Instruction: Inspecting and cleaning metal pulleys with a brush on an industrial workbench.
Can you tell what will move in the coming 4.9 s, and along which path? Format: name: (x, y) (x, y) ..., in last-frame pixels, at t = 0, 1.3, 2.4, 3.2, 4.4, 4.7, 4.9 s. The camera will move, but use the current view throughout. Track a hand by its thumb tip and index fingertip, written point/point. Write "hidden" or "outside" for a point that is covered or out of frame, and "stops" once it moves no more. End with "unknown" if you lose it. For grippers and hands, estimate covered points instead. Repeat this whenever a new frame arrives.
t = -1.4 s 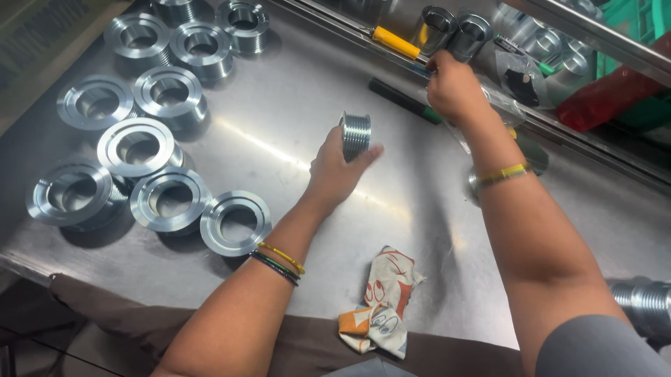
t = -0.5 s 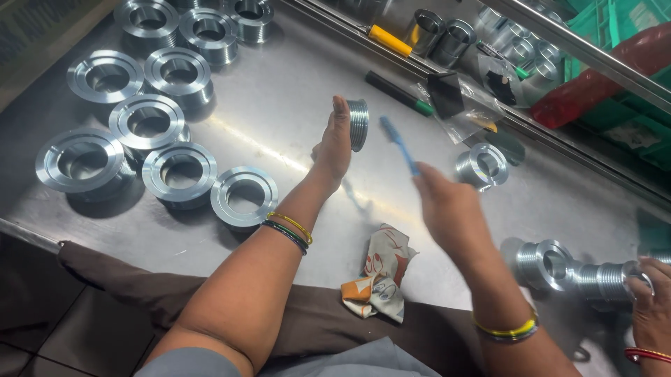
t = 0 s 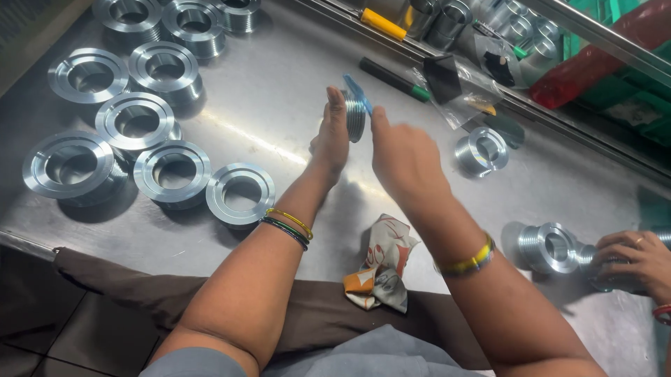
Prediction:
grooved metal pulley: (353, 115) (349, 117) (348, 114) (360, 123) stops
blue toothbrush: (363, 101) (372, 120) (372, 139) (377, 150) (380, 121) (376, 84) (374, 64)
left hand: (337, 98)/(338, 94) (333, 101)/(337, 96) (329, 97)/(338, 97) (336, 97)/(365, 114) (345, 102)/(371, 130) (376, 133)/(366, 136) (365, 154)/(361, 123)
right hand: (383, 140)/(379, 118) (392, 160)/(384, 127) (393, 191)/(386, 147) (386, 183)/(384, 154) (389, 132)/(385, 116) (400, 81)/(402, 52) (403, 112)/(365, 127)

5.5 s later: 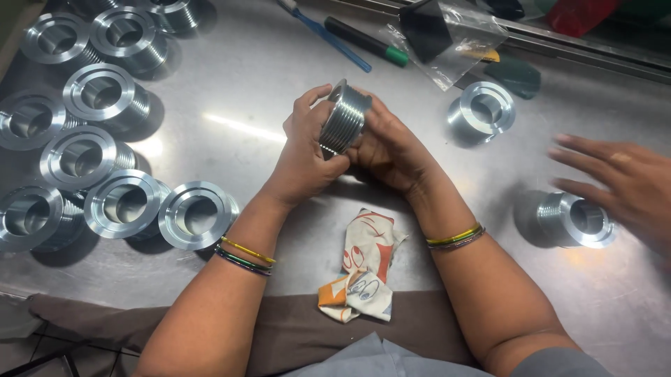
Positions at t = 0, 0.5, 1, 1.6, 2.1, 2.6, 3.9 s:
grooved metal pulley: (344, 120) (331, 116) (338, 125) (340, 128) (341, 130) (341, 132) (344, 108)
small piece of sandpaper: (468, 81) (468, 81) (468, 81) (479, 88) (378, 119) hidden (433, 81)
left hand: (346, 159)/(343, 100) (347, 152)/(339, 94) (339, 155)/(330, 102) (339, 156)/(343, 117) (345, 153)/(342, 126) (346, 156)/(346, 129) (353, 145)/(352, 94)
right hand: (369, 117)/(344, 91) (367, 93)/(344, 94) (492, 71)/(494, 58) (478, 98)/(496, 83) (382, 120)/(375, 113) (376, 125)/(362, 128) (380, 87)/(343, 105)

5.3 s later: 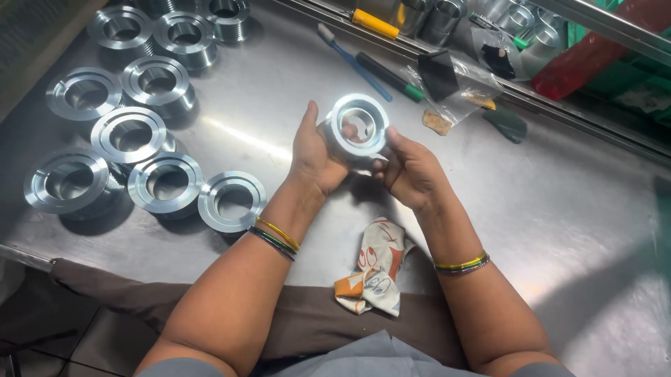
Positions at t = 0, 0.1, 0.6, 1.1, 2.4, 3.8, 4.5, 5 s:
grooved metal pulley: (358, 127) (361, 137) (349, 129) (372, 136) (605, 215) hidden hidden hidden
patterned white and orange cloth: (374, 268) (374, 268) (374, 268) (374, 268) (431, 271) (533, 88) stops
grooved metal pulley: (166, 184) (166, 184) (166, 184) (166, 184) (166, 184) (414, 145) stops
left hand: (310, 103)/(347, 115) (309, 97)/(348, 120) (299, 95)/(347, 109) (333, 124)/(367, 125) (343, 142)/(300, 134) (388, 174)/(389, 137) (383, 171)/(388, 134) (382, 170)/(386, 137)
right hand: (394, 124)/(375, 135) (396, 116)/(379, 137) (363, 155)/(371, 112) (413, 123)/(389, 132) (423, 261)/(414, 245) (427, 123)/(375, 141) (421, 126)/(379, 134) (418, 138)/(392, 122)

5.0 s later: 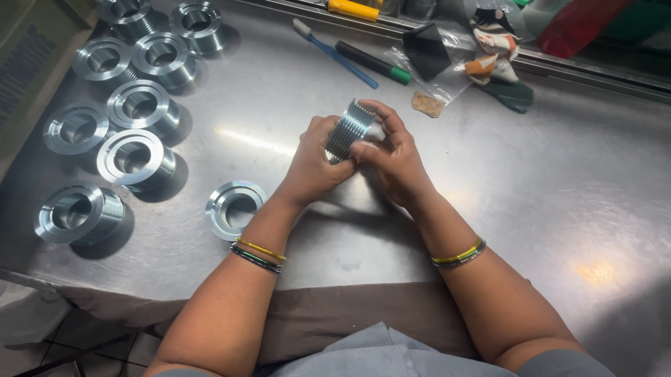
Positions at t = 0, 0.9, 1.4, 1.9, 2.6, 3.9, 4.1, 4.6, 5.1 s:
grooved metal pulley: (351, 131) (351, 128) (333, 123) (327, 127) (317, 144) (604, 195) stops
grooved metal pulley: (237, 210) (237, 210) (237, 210) (237, 210) (237, 210) (313, 118) (338, 128) (356, 132) (363, 132)
left hand: (354, 159)/(354, 125) (354, 157)/(352, 128) (291, 103)/(323, 114) (307, 114)/(315, 125) (272, 97)/(345, 109) (335, 140)/(321, 134) (347, 127)/(348, 119) (364, 159)/(362, 134) (360, 160)/(360, 128)
right hand: (376, 122)/(358, 109) (368, 121)/(359, 103) (366, 129)/(353, 130) (347, 149)/(351, 110) (328, 175)/(313, 148) (371, 137)/(363, 135) (391, 110)/(352, 139) (363, 143)/(363, 103) (391, 106)/(352, 122)

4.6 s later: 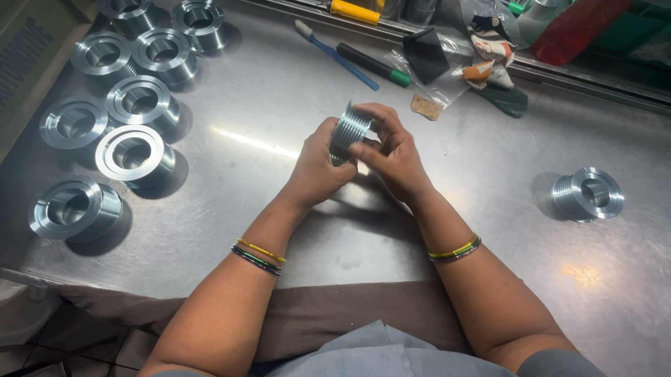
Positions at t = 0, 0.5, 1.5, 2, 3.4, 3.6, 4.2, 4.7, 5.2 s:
grooved metal pulley: (350, 133) (357, 133) (349, 130) (353, 131) (352, 123) (350, 139) (351, 135) (320, 126) (331, 134)
left hand: (359, 161)/(357, 136) (355, 162)/(355, 131) (352, 159)/(353, 127) (360, 160)/(358, 125) (335, 117)/(356, 123) (328, 114)/(348, 126) (318, 113)/(343, 119) (290, 102)/(319, 104) (270, 91)/(336, 103)
right hand: (358, 145)/(357, 106) (385, 109)/(346, 125) (375, 117)/(356, 106) (381, 110)/(347, 125) (359, 130)/(357, 110) (377, 114)/(365, 109) (369, 116)/(359, 123) (346, 155)/(337, 114) (331, 177)/(323, 143)

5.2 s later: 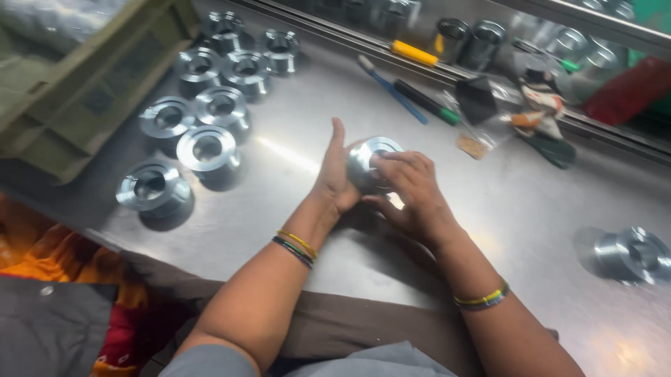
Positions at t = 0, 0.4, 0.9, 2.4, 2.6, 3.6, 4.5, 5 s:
grooved metal pulley: (634, 257) (634, 257) (634, 257) (634, 257) (634, 257) (664, 252) outside outside
grooved metal pulley: (373, 164) (469, 179) (571, 196) (571, 196) (571, 196) (624, 200) outside outside
grooved metal pulley: (280, 48) (280, 48) (280, 48) hidden (316, 109) (326, 134) (366, 130) (355, 131)
grooved metal pulley: (246, 71) (246, 71) (246, 71) hidden hidden hidden (309, 128) (300, 135)
grooved metal pulley: (221, 109) (221, 109) (221, 109) hidden hidden hidden (263, 138) (249, 138)
grooved metal pulley: (199, 67) (199, 67) (199, 67) hidden hidden hidden (284, 98) (271, 98)
grooved metal pulley: (224, 31) (224, 31) (224, 31) hidden (282, 86) (297, 106) (331, 96) (318, 96)
left hand: (328, 119)/(384, 136) (356, 121)/(383, 139) (332, 70)/(329, 73) unknown
right hand: (372, 202)/(371, 170) (452, 196)/(472, 197) (458, 187)/(470, 168) (471, 197)/(489, 184) (509, 195)/(542, 173) (585, 210)/(605, 189) (628, 211)/(648, 208) (554, 133)/(574, 115)

